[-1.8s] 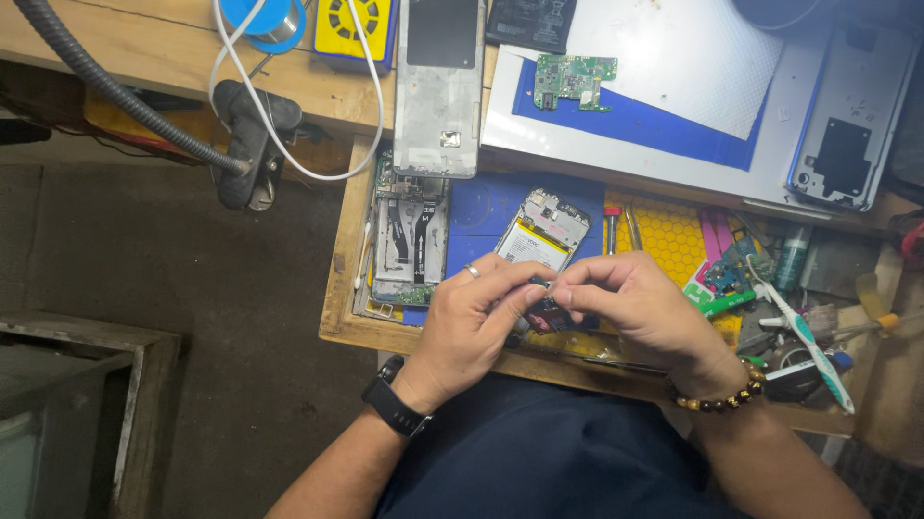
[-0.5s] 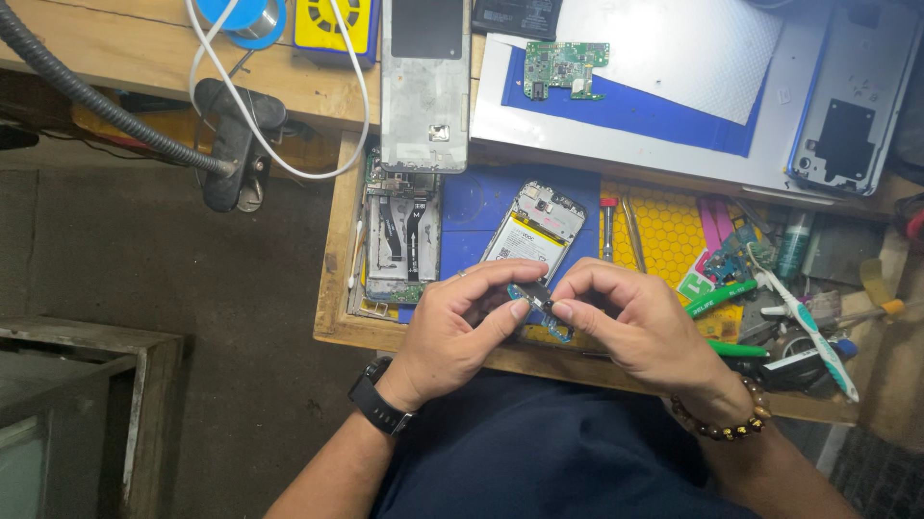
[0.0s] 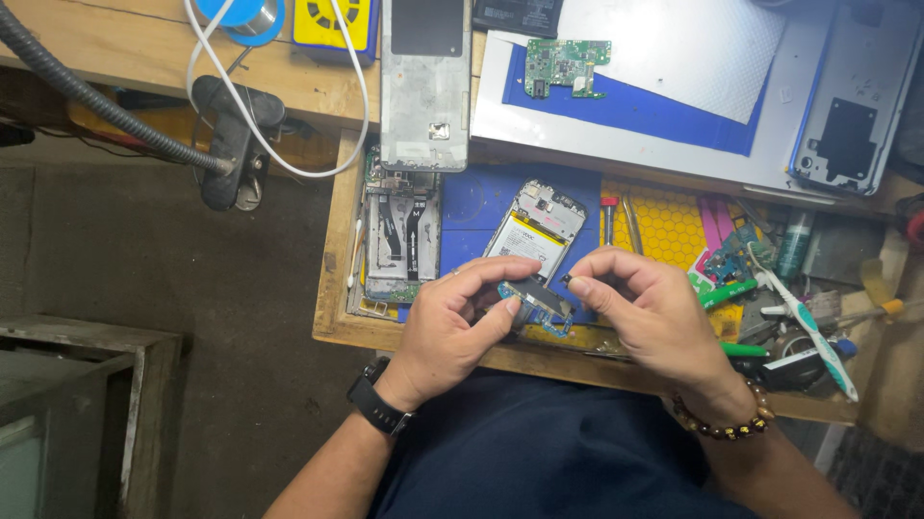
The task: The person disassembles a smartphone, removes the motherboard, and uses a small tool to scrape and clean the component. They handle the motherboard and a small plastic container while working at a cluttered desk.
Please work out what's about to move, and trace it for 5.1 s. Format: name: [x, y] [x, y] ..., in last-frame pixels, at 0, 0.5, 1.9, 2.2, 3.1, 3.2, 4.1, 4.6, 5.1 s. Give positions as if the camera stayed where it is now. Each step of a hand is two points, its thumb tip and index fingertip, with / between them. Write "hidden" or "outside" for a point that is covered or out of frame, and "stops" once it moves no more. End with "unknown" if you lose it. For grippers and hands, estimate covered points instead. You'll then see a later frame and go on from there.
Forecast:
blue phone motherboard with copper and pink patches: [536, 304] [514, 311] [514, 310] [510, 311] [520, 310] [520, 309] [531, 292] [533, 297] [533, 303]
tiny black camera module: [566, 280] [578, 221] [542, 207] [539, 207] [543, 208] [545, 209] [548, 202] stops
left hand: [516, 302]/[532, 267] [504, 300]/[513, 272] [506, 303]/[513, 276] [499, 303]/[506, 277] [510, 306]/[514, 278] [515, 307]/[517, 277] [530, 281]/[518, 271] stops
right hand: [575, 285]/[567, 285] [589, 231]/[590, 220] [551, 215]/[551, 199] [544, 214]/[543, 203] [549, 216]/[555, 206] [551, 215]/[557, 207] [589, 175]/[593, 173] outside outside

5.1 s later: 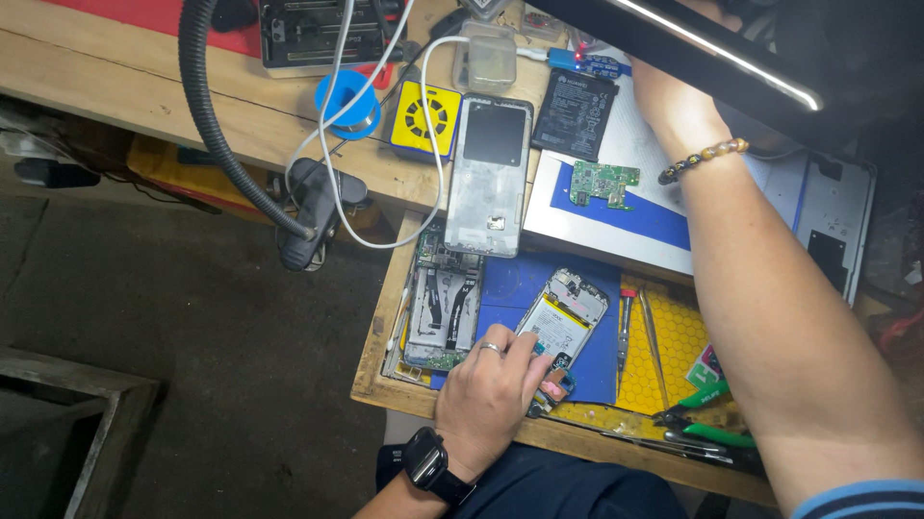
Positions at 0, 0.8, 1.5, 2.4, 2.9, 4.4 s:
small clear plastic container: hidden [562, 291] [543, 347] [533, 355] [528, 357] [545, 362]
left hand: [550, 362]/[532, 344] [527, 347]/[529, 323] [535, 350]/[554, 316] [500, 331]/[520, 319] [530, 366]/[526, 317] [547, 372]/[542, 314]
right hand: [626, 17]/outside [567, 310]/[579, 263] [546, 364]/[554, 327] [563, 391]/[563, 368] [582, 303]/[587, 286] [579, 303]/[585, 284]

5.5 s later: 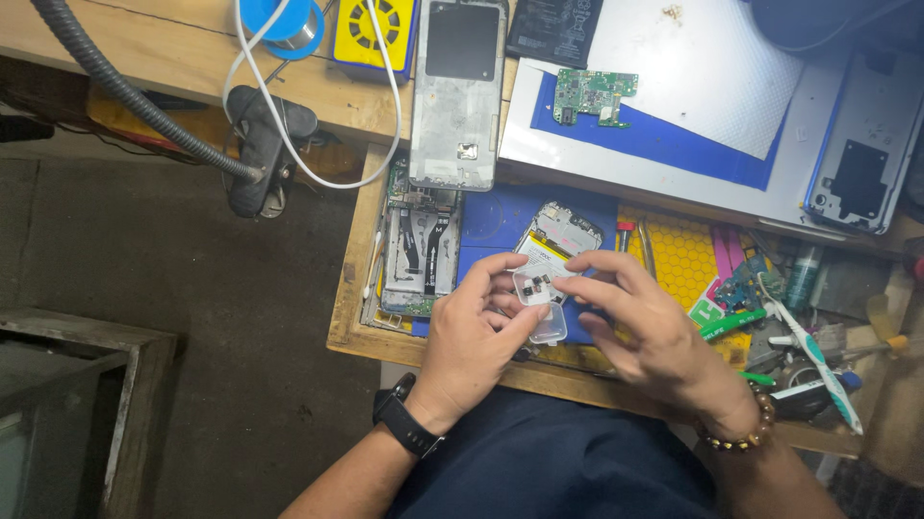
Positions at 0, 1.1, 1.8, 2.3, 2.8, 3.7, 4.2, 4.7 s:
blue phone motherboard with copper and pink patches: [540, 331] [540, 331] [530, 317] [529, 315] [524, 319] [521, 292] [511, 292] [508, 287]
green circuit board: [593, 95] [593, 95] [593, 95] [593, 95] [593, 95] [586, 101] [608, 140] hidden
left hand: [541, 309]/[525, 259] [533, 297]/[532, 280] [513, 299]/[509, 275] [493, 303]/[501, 277] [497, 320]/[497, 294] [502, 304]/[503, 288] [489, 304]/[489, 287] [483, 299]/[480, 281]
right hand: [576, 326]/[560, 277] [548, 321]/[551, 284] unknown

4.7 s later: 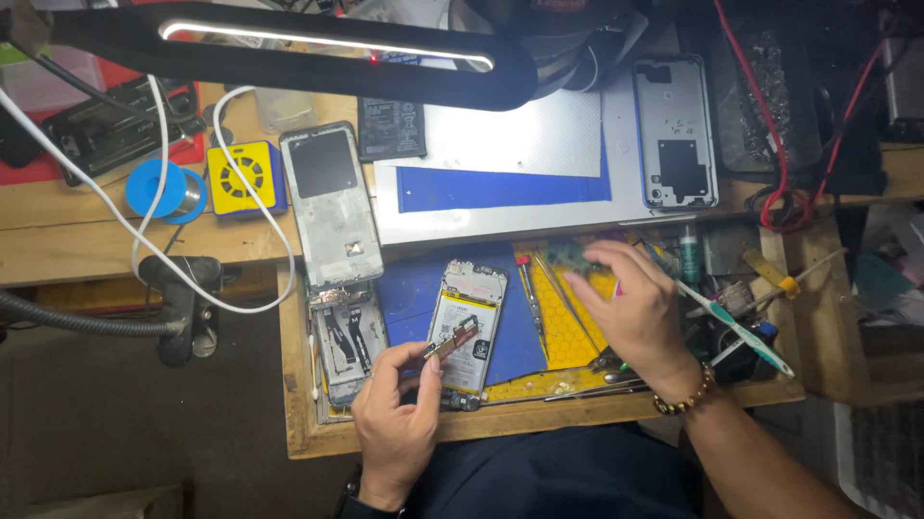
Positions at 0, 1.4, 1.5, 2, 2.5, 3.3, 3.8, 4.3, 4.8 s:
blue phone motherboard with copper and pink patches: [450, 342] [466, 334] [467, 333] [430, 346] [400, 350] [440, 340] [463, 282] [473, 231] [470, 235]
opened phone body with white and yellow battery: [465, 329] [465, 329] [465, 329] [487, 349] [721, 324] hidden hidden hidden hidden
left hand: [434, 359]/[426, 344] [443, 355]/[436, 332] [445, 356]/[438, 333] [404, 363]/[397, 339] [377, 361]/[366, 339] [417, 357]/[411, 336] [449, 312]/[440, 283] [466, 261]/[448, 222] [470, 270]/[443, 233]
right hand: [570, 277]/[588, 255] [526, 338]/[519, 305] [521, 339]/[515, 305] [505, 351]/[489, 327] [726, 333]/[693, 298] outside unknown

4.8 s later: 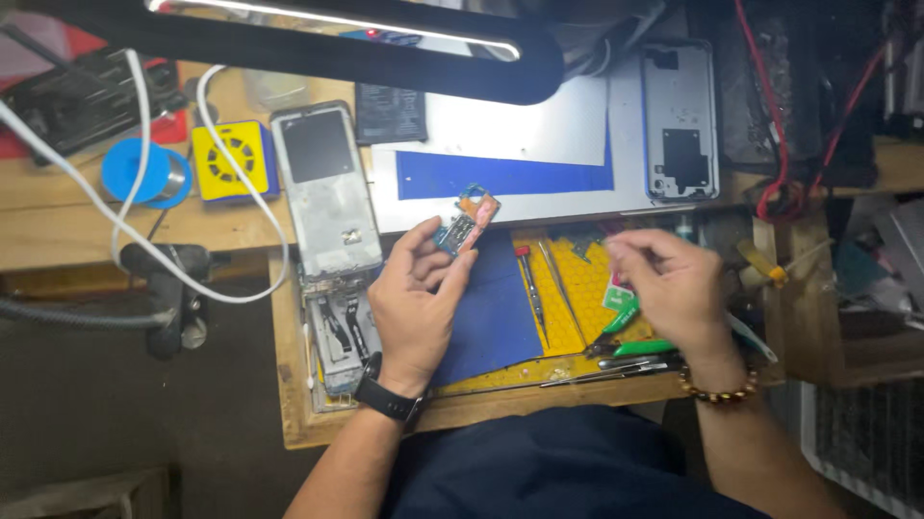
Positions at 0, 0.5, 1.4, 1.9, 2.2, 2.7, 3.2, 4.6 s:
blue phone motherboard with copper and pink patches: [466, 221] [452, 222] [450, 221] [446, 223] [441, 224] [437, 224] [430, 223] [466, 221]
white and teal toothbrush: [751, 336] [698, 292] [708, 306] [708, 306] [697, 295] [625, 313] stops
left hand: [466, 256]/[438, 218] [442, 255]/[422, 222] [439, 253]/[418, 220] [435, 255]/[412, 222] [432, 254]/[409, 223] [427, 254]/[403, 222] [421, 252]/[397, 221] [453, 253]/[437, 223]
right hand: [615, 250]/[613, 237] [708, 312]/[710, 298] [680, 373]/[668, 350] [763, 327]/[764, 310] [710, 337]/[720, 317] [769, 299]/[767, 287] [785, 279]/[775, 272] [631, 238]/[641, 242]

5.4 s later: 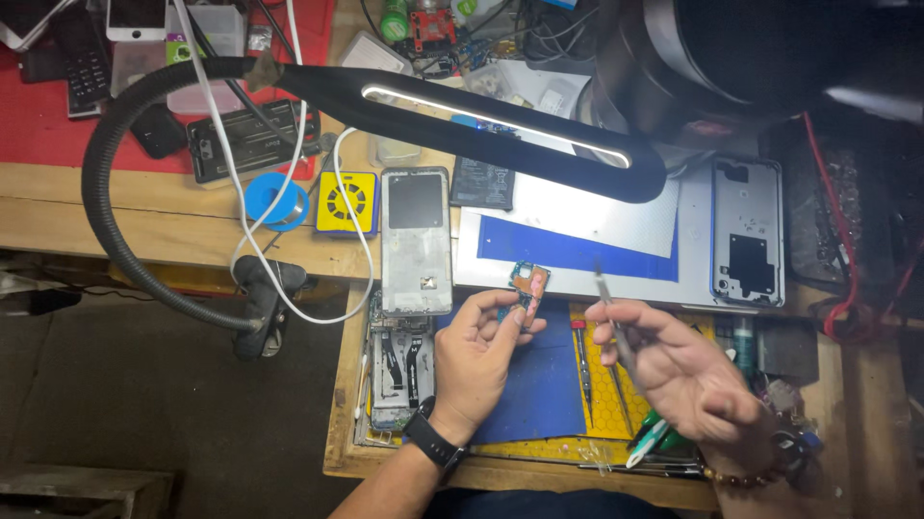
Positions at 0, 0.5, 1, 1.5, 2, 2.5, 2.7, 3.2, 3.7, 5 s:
blue phone motherboard with copper and pink patches: [525, 290] [532, 297] [533, 300] [534, 303] [527, 307] [529, 308] [528, 308] [525, 307] stops
thin metal scraping tool: [614, 317] [570, 277] [564, 279] [561, 280] [556, 285] [553, 285] [552, 285] [548, 286] stops
left hand: [519, 315]/[517, 297] [525, 316]/[521, 308] [529, 317]/[521, 272] [538, 322]/[523, 275] [535, 324]/[522, 277] [538, 323]/[521, 270] [538, 322]/[521, 271] [533, 324]/[517, 273] stops
right hand: [686, 389]/[615, 326] [594, 289]/[583, 274] [575, 294]/[570, 274] [573, 294]/[568, 276] [571, 301]/[564, 280] [567, 302]/[559, 280] stops

